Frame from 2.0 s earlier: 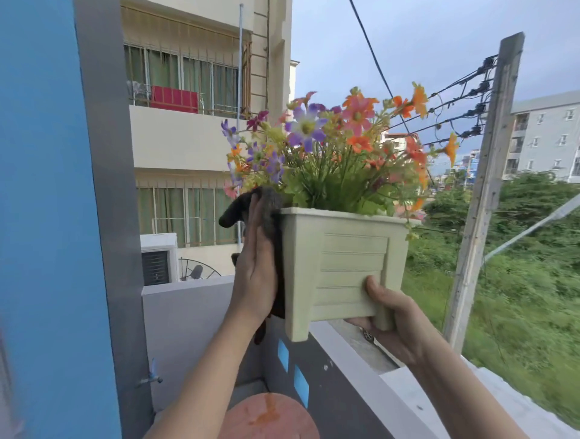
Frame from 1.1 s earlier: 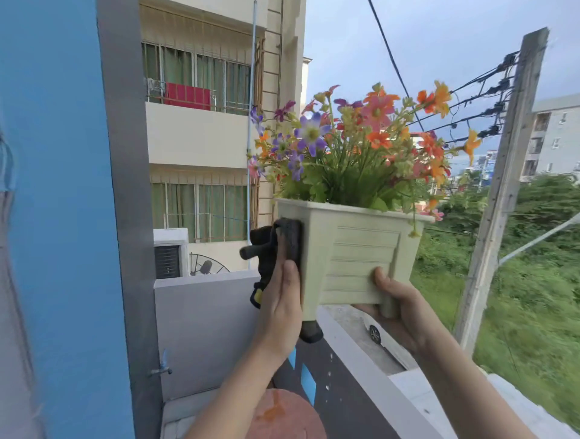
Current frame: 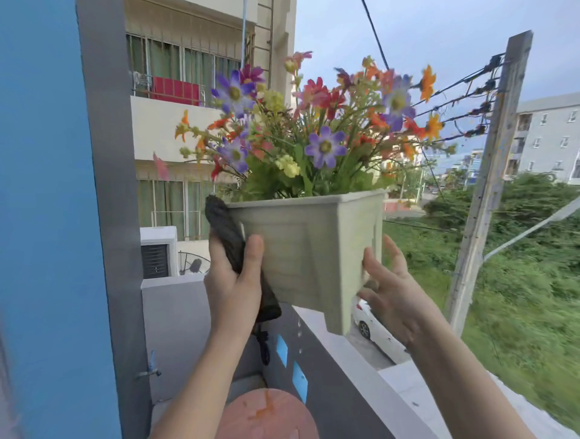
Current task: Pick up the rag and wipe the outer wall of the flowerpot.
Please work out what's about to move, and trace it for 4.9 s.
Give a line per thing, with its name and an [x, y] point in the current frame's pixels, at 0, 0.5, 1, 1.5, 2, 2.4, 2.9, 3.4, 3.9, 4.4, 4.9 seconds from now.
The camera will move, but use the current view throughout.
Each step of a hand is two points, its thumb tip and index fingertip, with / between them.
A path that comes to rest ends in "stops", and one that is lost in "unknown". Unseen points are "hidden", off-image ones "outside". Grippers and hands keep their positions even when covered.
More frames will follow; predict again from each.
pale green flowerpot with colorful flowers: [308, 217] [302, 224] [321, 217] [337, 220] [350, 222] [349, 230] [343, 235] [344, 239] [342, 230] [343, 215] [329, 210]
dark gray and yellow rag: [237, 253] [247, 249] [279, 252] [299, 258] [293, 252] [289, 245] [291, 254] [286, 243] [281, 269] [288, 258] [255, 253]
left hand: [253, 237]/[235, 220] [275, 247]/[227, 219] [283, 267]/[270, 229] [303, 276]/[293, 238] [292, 258]/[299, 272] [291, 248]/[302, 253] [280, 236]/[288, 225] [282, 248]/[279, 218] [276, 254]/[285, 247] [284, 263]/[301, 254] [243, 223]/[244, 211]
right hand: [360, 255]/[366, 231] [318, 268]/[324, 244] [350, 262]/[331, 245] [371, 262]/[343, 252] [382, 272]/[347, 258] [377, 276]/[345, 269] [375, 282]/[338, 274] [379, 287]/[339, 272] [380, 272]/[346, 258] [376, 256]/[346, 257] [378, 268]/[336, 258]

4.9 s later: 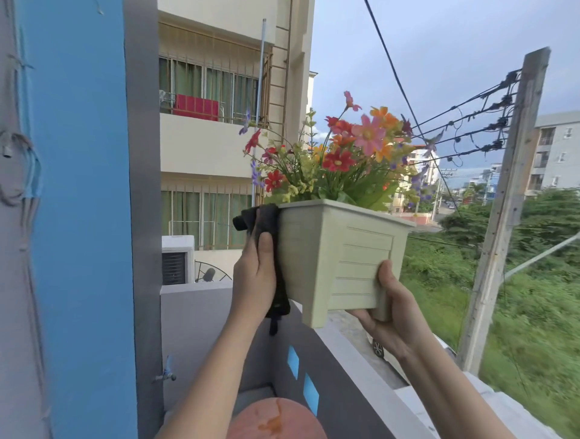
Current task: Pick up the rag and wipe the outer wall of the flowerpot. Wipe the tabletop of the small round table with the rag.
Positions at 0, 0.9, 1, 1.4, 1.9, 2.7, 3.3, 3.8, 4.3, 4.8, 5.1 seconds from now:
pale green flowerpot with colorful flowers: [343, 220] [274, 207] [275, 209] [292, 228] [316, 226] [362, 267] [355, 313] [350, 337] [353, 340] stops
dark gray and yellow rag: [275, 258] [217, 257] [217, 259] [240, 266] [248, 255] [338, 341] [309, 392] outside outside [303, 437] [288, 411]
left hand: [266, 230]/[265, 220] [238, 238]/[234, 253] [238, 241]/[234, 255] [256, 254]/[244, 252] [252, 251]/[263, 275] [323, 297]/[329, 304] [312, 366]/[312, 377] outside outside [324, 435]/[317, 420] [306, 405]/[297, 392]
right hand: [386, 272]/[348, 264] [376, 262]/[364, 246] [361, 259]/[363, 240] [305, 274]/[314, 252] [334, 271]/[331, 260] [378, 295]/[378, 288] [365, 338]/[371, 325] [358, 360]/[365, 355] stops

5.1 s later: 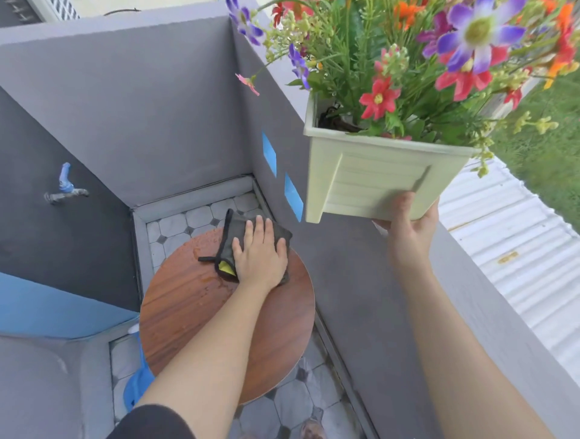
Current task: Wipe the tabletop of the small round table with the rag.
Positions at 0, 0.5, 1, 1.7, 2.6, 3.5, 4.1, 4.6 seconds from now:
dark gray and yellow rag: [251, 246] [273, 282] [257, 266] [175, 334] [273, 323] [266, 345] [196, 276] [267, 357]
left hand: [280, 238]/[266, 217] [306, 287]/[296, 267] [285, 258]/[272, 234] [201, 321]/[174, 310] [281, 306]/[257, 307] [283, 361]/[288, 319] [218, 275]/[196, 251] [270, 372]/[272, 350]

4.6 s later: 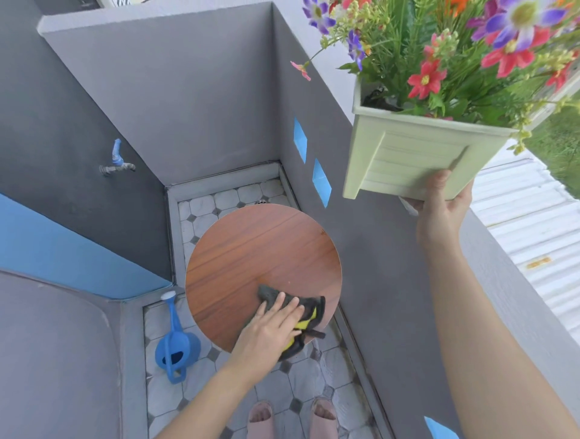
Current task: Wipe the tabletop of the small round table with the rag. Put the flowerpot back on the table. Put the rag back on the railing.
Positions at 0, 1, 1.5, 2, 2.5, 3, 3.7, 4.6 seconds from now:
pale green flowerpot with colorful flowers: [430, 114] [439, 115] [439, 112] [303, 135] [244, 225] [246, 240] [252, 261] [250, 245]
dark gray and yellow rag: [292, 321] [330, 254] [271, 213] [196, 260] [190, 302] [193, 302] [202, 328] [10, 426]
left hand: [295, 333]/[297, 316] [346, 254]/[338, 245] [276, 202]/[266, 199] [186, 237]/[185, 255] [180, 274]/[180, 300] [182, 279]/[178, 294] [222, 307]/[212, 282] [20, 391]/[5, 366]
right hand: [438, 168]/[452, 152] [444, 162]/[454, 150] [440, 159]/[450, 147] [315, 190]/[330, 165] [273, 271]/[285, 239] [279, 285]/[287, 282] [279, 296]/[286, 290] [122, 419]/[137, 384]

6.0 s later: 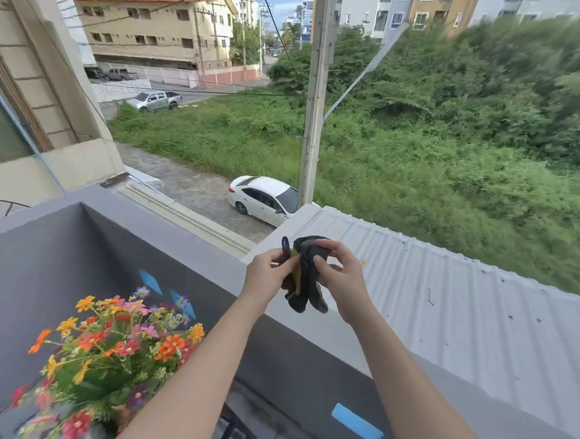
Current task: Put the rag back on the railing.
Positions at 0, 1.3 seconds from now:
dark gray and yellow rag: [305, 272] [333, 335]
left hand: [298, 256]/[300, 263] [325, 319]/[314, 303]
right hand: [317, 259]/[314, 246] [342, 329]/[343, 316]

